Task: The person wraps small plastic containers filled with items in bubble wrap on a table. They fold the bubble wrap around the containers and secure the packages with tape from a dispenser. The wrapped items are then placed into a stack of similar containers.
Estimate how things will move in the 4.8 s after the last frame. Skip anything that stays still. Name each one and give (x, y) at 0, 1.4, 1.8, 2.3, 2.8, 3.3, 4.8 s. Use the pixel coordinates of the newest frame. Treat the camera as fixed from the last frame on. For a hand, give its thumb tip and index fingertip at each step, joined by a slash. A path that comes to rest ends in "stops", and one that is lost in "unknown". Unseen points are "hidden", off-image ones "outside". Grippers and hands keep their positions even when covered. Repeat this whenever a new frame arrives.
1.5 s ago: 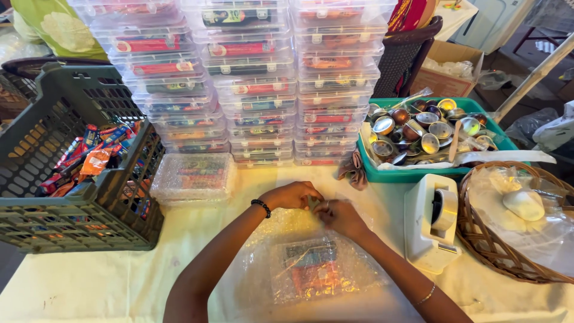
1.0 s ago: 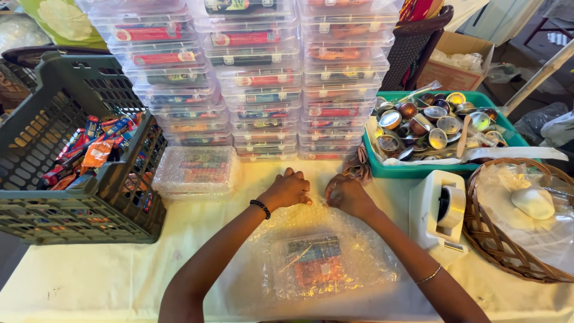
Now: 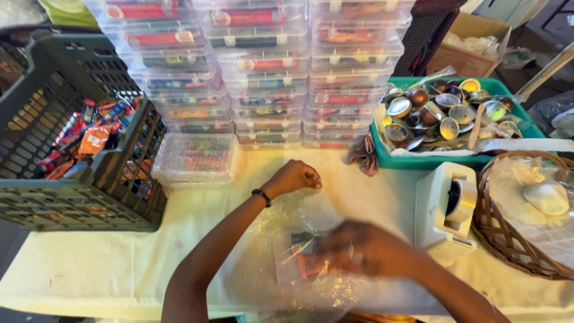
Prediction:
small clear plastic container with colorful items: (300, 258) (300, 258) (300, 258) (311, 250) (314, 253) (316, 249) (335, 240)
clear bubble wrap sheet: (305, 242) (314, 239) (312, 238) (309, 235) (310, 237) (313, 238) (327, 227)
left hand: (318, 187)/(318, 182) (265, 245)/(267, 239) (264, 237)/(264, 237) (260, 247)/(279, 230) (286, 289)/(284, 230) (281, 261)/(282, 234) (304, 264)/(317, 225)
right hand: (330, 264)/(314, 250) (355, 221)/(345, 208) (347, 217)/(340, 211) (357, 234)/(337, 221) (351, 274)/(334, 219) (358, 257)/(340, 234) (364, 207)/(371, 202)

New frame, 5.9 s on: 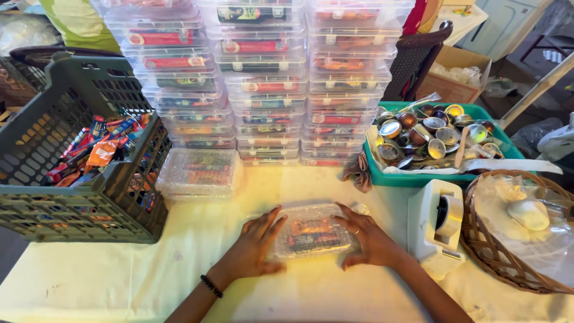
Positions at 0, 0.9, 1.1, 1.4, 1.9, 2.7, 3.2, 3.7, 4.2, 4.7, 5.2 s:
small clear plastic container with colorful items: (311, 231) (311, 187) (311, 180) (308, 178) (316, 181) (313, 181) (309, 179) (320, 183) (320, 182) (318, 182) (305, 182)
clear bubble wrap sheet: (311, 229) (309, 187) (309, 179) (307, 177) (315, 179) (308, 179) (309, 179) (318, 183) (318, 181) (317, 182) (300, 182)
left hand: (285, 273)/(284, 218) (305, 209)/(312, 185) (300, 210)/(307, 182) (296, 198)/(299, 181) (312, 190)/(309, 175) (307, 193)/(310, 186) (309, 203)/(309, 187) (311, 202)/(313, 190) (310, 199)/(313, 188) (303, 203)/(308, 185) (299, 205)/(303, 183)
right hand: (341, 265)/(334, 215) (335, 199)/(342, 171) (337, 194)/(344, 168) (332, 191)/(332, 176) (330, 181)/(330, 175) (319, 196)/(319, 181) (443, 245)/(449, 237) (458, 249)/(464, 243) (472, 269)/(469, 254) (354, 208)/(355, 218) (316, 186)/(340, 180)

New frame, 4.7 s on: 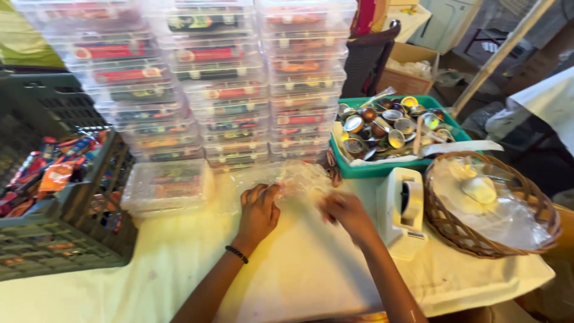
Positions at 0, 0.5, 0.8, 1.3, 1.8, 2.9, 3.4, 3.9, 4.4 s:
small clear plastic container with colorful items: (287, 182) (275, 184) (272, 185) (284, 203) (281, 213) (293, 178) (299, 174) (303, 183) (303, 184)
clear bubble wrap sheet: (285, 182) (269, 184) (268, 185) (284, 203) (281, 213) (292, 174) (299, 174) (302, 181) (303, 182)
left hand: (274, 205)/(277, 187) (270, 207)/(272, 185) (282, 216)/(285, 208) unknown
right hand: (323, 204)/(325, 214) (286, 187)/(309, 178) (290, 174)/(297, 163) (274, 189)/(296, 185) (281, 192)/(298, 197) (300, 169)/(305, 158) (301, 166)/(311, 144) (311, 171)/(309, 162) (310, 171)/(307, 157)

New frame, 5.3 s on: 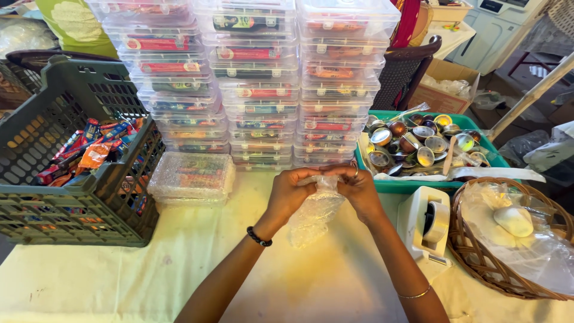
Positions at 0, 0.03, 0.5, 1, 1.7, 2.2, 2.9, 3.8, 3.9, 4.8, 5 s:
small clear plastic container with colorful items: (318, 205) (319, 204) (318, 206) (317, 207) (313, 202) (319, 206) (326, 203) (323, 202) (320, 203) (313, 193) (300, 198)
clear bubble wrap sheet: (318, 206) (319, 206) (318, 210) (317, 211) (313, 202) (319, 206) (327, 205) (324, 204) (322, 205) (313, 193) (302, 198)
left hand: (320, 186)/(324, 174) (319, 186)/(325, 173) (328, 203)/(331, 181) outside (380, 274)/(403, 266) (344, 272)/(375, 271) (327, 207)/(319, 192) (323, 204)/(311, 193) (323, 204)/(311, 193) (323, 200)/(311, 186) (300, 187)/(283, 190)
right hand: (329, 184)/(326, 172) (331, 185)/(326, 174) (338, 190)/(333, 187) (340, 194)/(332, 185) (348, 201)/(333, 187) (351, 205)/(335, 190) (477, 260)/(473, 255) (459, 276)/(463, 281) (453, 270)/(456, 276) (322, 201)/(339, 213) (338, 191)/(343, 207)

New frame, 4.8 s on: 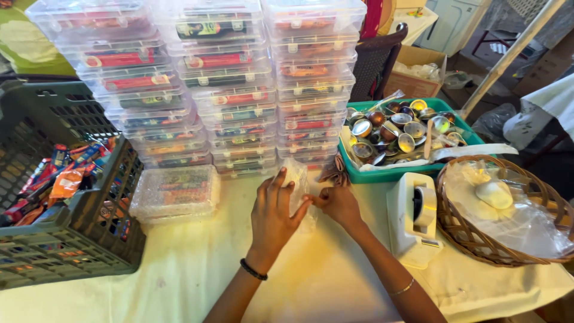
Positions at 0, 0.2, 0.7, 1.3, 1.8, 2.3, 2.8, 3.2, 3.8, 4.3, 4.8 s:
small clear plastic container with colorful items: (296, 193) (283, 199) (257, 250) (281, 192) (275, 195) (279, 205) (295, 213) (321, 227) (327, 229) (322, 231) (306, 237)
clear bubble wrap sheet: (296, 193) (284, 199) (260, 237) (283, 192) (277, 199) (282, 209) (295, 214) (321, 223) (327, 226) (321, 229) (306, 235)
left hand: (306, 198)/(292, 186) (282, 189)/(265, 193) (247, 195)/(240, 220) (277, 204)/(257, 187) (263, 208)/(270, 202) (293, 238)/(298, 209) (292, 221)/(295, 215) (322, 217)/(315, 206) (321, 213)/(330, 199) (329, 213)/(332, 200) (320, 223)/(321, 204)
right hand: (307, 199)/(325, 208) (321, 187)/(328, 202) (299, 233)/(299, 241) (303, 229)/(322, 186) (308, 219)/(294, 216) (310, 223)/(301, 220) (305, 249)/(312, 198) (332, 219)/(342, 210) (337, 213)/(349, 198) (335, 217)/(339, 195) (326, 211)/(328, 210)

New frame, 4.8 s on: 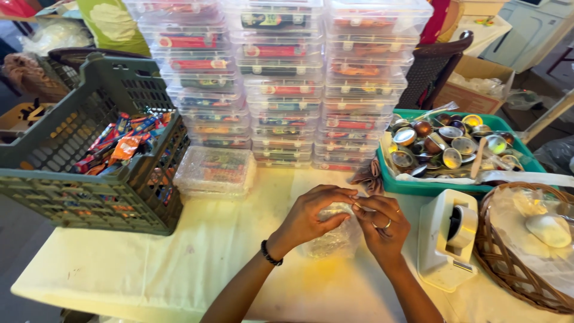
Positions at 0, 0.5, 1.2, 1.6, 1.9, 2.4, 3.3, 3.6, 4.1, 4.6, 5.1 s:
small clear plastic container with colorful items: (332, 230) (329, 227) (367, 240) (378, 228) (376, 231) (366, 237) (363, 235) (363, 235) (359, 233) stops
clear bubble wrap sheet: (332, 228) (331, 225) (373, 238) (383, 227) (380, 230) (370, 235) (365, 232) (365, 232) (362, 231) stops
left hand: (348, 218)/(352, 200) (339, 215)/(340, 207) (374, 251)/(374, 250) (382, 236)/(385, 231) (380, 240)/(380, 237) (374, 245)/(366, 250) (369, 243)/(359, 251) (367, 244)/(360, 248) (363, 242)/(357, 248) (361, 243)/(354, 248) (358, 243)/(351, 249)
right hand: (356, 209)/(357, 207) (464, 295)/(474, 292) (467, 256)/(477, 250) (475, 269)/(486, 262) (481, 272)/(490, 265) (471, 263)/(467, 265) (494, 282)/(466, 266) (455, 269)/(456, 278) (452, 271)/(455, 277) (450, 275)/(457, 275) (445, 284)/(468, 285)

